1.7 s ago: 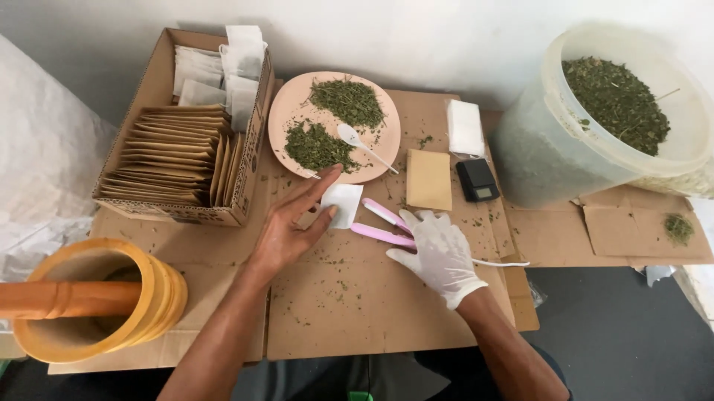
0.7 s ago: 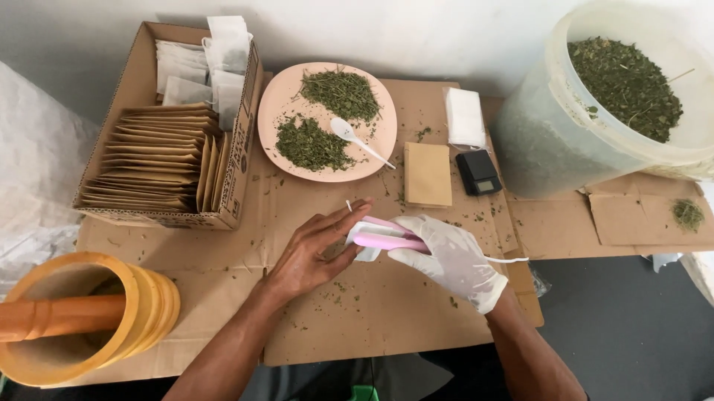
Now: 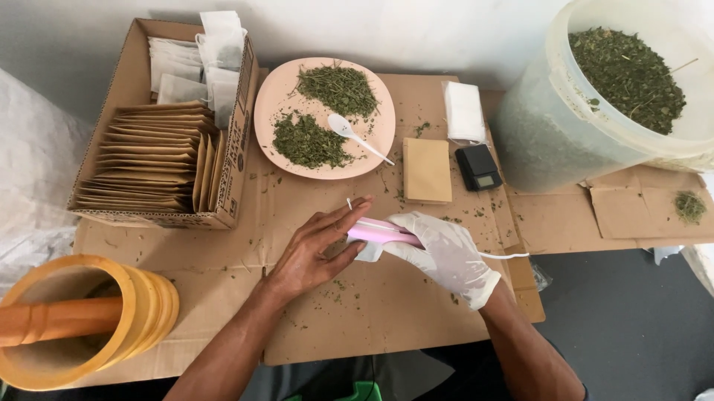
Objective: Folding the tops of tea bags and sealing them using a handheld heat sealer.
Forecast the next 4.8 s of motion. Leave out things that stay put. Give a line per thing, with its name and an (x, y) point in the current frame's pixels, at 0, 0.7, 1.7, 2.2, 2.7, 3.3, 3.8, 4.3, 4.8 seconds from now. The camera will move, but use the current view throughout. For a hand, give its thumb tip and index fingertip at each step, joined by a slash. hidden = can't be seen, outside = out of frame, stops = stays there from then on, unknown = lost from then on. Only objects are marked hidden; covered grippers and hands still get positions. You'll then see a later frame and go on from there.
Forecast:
pink handheld heat sealer: (390, 233) (384, 230) (381, 231) (377, 231) stops
left hand: (361, 245)/(370, 203) (360, 242)/(365, 196) (358, 239)/(358, 191) (359, 239)/(357, 190) (358, 238)/(352, 189) (357, 234)/(349, 181) stops
right hand: (388, 247)/(391, 220) (382, 246)/(388, 219) (379, 246)/(385, 220) (376, 240)/(374, 225) (377, 235)/(371, 226) (375, 238)/(381, 214) stops

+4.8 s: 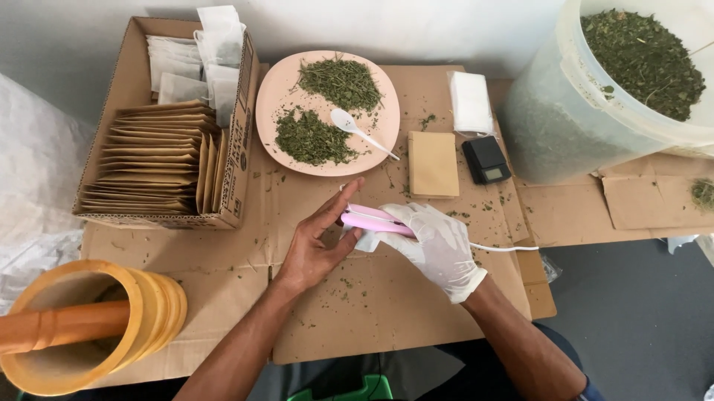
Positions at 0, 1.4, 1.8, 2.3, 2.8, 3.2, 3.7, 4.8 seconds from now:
right hand: (382, 235)/(386, 211) (383, 234)/(387, 213) (382, 235)/(387, 210) (383, 235)/(383, 218) (381, 234)/(379, 226) (379, 233)/(376, 229) (380, 235)/(382, 216) (381, 239)/(386, 209)

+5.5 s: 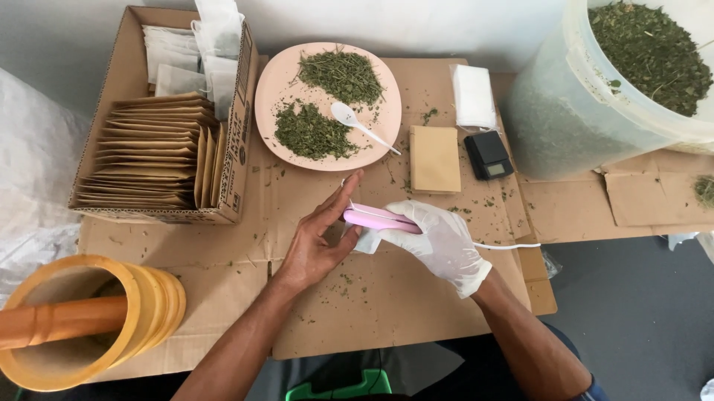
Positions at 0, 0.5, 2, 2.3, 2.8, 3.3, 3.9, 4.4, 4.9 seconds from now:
pink handheld heat sealer: (385, 219) (385, 220) (413, 232) stops
white tea bag: hidden hidden (327, 206) (328, 208) (334, 211) (363, 226) (358, 228) (359, 233) (408, 190)
brown paper envelope: (434, 158) (434, 158) (434, 158) (434, 158) (437, 155) (371, 183) (341, 231) (346, 234) (336, 227)
left hand: (361, 230)/(358, 175) (360, 230)/(355, 174) (318, 211)/(299, 155) (320, 210)/(303, 155) (324, 213)/(309, 157) (356, 227)/(352, 168) (350, 226)/(351, 169) (358, 236)/(361, 175) (325, 223)/(266, 153)
right hand: (382, 234)/(387, 206) (379, 236)/(385, 204) (440, 202)/(437, 172) (438, 195)/(438, 174) (454, 154)/(453, 147) (387, 179)/(383, 165) (382, 198)/(378, 184) (365, 226)/(359, 212) (415, 187)/(405, 175)

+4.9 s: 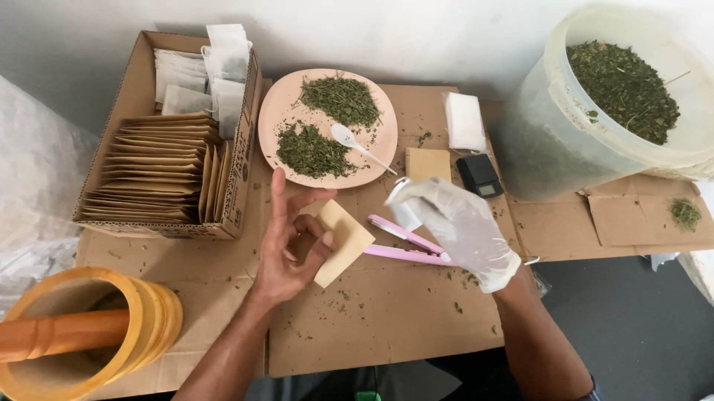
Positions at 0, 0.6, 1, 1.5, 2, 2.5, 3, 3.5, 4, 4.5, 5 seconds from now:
white tea bag: (405, 207) (359, 279) (375, 267) (382, 268) (377, 272) (378, 278) (385, 281) (392, 285) (397, 283) hidden hidden
brown paper envelope: (338, 242) (348, 256) (361, 248) (364, 253) (362, 255) (364, 252) (367, 264) (372, 258) (375, 259) stops
left hand: (325, 239)/(271, 170) (338, 250)/(297, 182) (366, 269)/(368, 221) (368, 273)/(372, 228) (366, 278)/(373, 235) (349, 274)/(361, 214) (361, 290)/(373, 223) (359, 273)/(372, 226) (367, 278)/(374, 228) (376, 282)/(373, 228) (387, 303)/(373, 232)
right hand: (412, 205)/(402, 193) (351, 253)/(347, 244) (357, 248)/(361, 238) (351, 247)/(360, 260) (366, 251)/(366, 240) (366, 255)/(368, 247) (391, 260)/(396, 261) (380, 261)/(369, 254) (405, 257)/(373, 230) (404, 258)/(369, 224) (401, 251)/(366, 219)

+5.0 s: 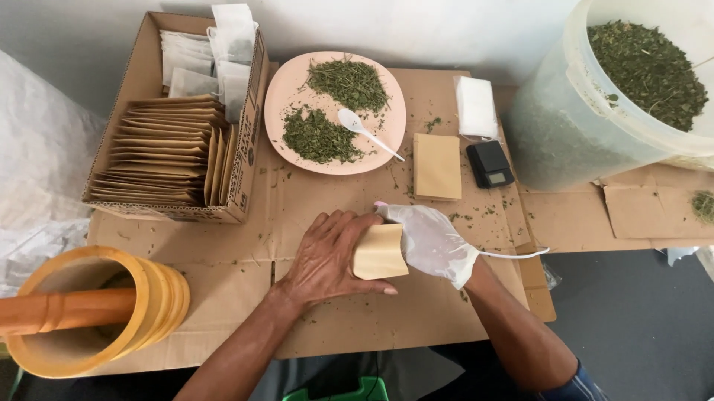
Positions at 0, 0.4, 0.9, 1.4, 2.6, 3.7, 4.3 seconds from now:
white tea bag: hidden hidden hidden hidden (397, 199) (393, 207) (374, 199)
brown paper envelope: (380, 252) (380, 257) (377, 255) (373, 253) (363, 241) (357, 229) (345, 213)
left hand: (392, 291)/(380, 219) (394, 300)/(386, 226) (381, 281)/(380, 224) (391, 293)/(374, 223) (382, 271)/(351, 213) (379, 259)/(339, 200) (366, 234)/(324, 193)
right hand: (408, 239)/(373, 206) (391, 242)/(372, 217) (394, 248)/(374, 224) (393, 245)/(377, 214) (376, 230)/(376, 192) (402, 198)/(397, 172) (368, 217)/(366, 182)

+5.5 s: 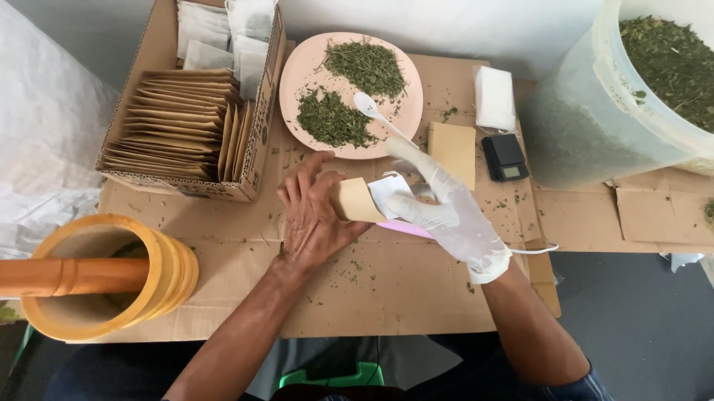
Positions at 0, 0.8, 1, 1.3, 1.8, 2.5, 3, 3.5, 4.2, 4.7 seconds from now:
white tea bag: (389, 195) (380, 199) (377, 200) (371, 203) (379, 193) (400, 178) hidden hidden hidden hidden
left hand: (373, 209)/(340, 179) (366, 211)/(343, 174) (365, 209)/(341, 178) (364, 206)/(340, 176) (374, 219)/(351, 177) (337, 187)/(349, 187) (343, 198)/(349, 178) (342, 202)/(347, 162) (356, 224)/(358, 201) (354, 219)/(361, 197)
right hand: (380, 200)/(388, 135) (372, 206)/(378, 192) (381, 203)/(378, 188) (375, 208)/(367, 188) (360, 209)/(364, 187) (368, 198)/(366, 179) (373, 214)/(363, 194) (374, 209)/(357, 195) (361, 220)/(341, 211) (361, 217)/(344, 216)

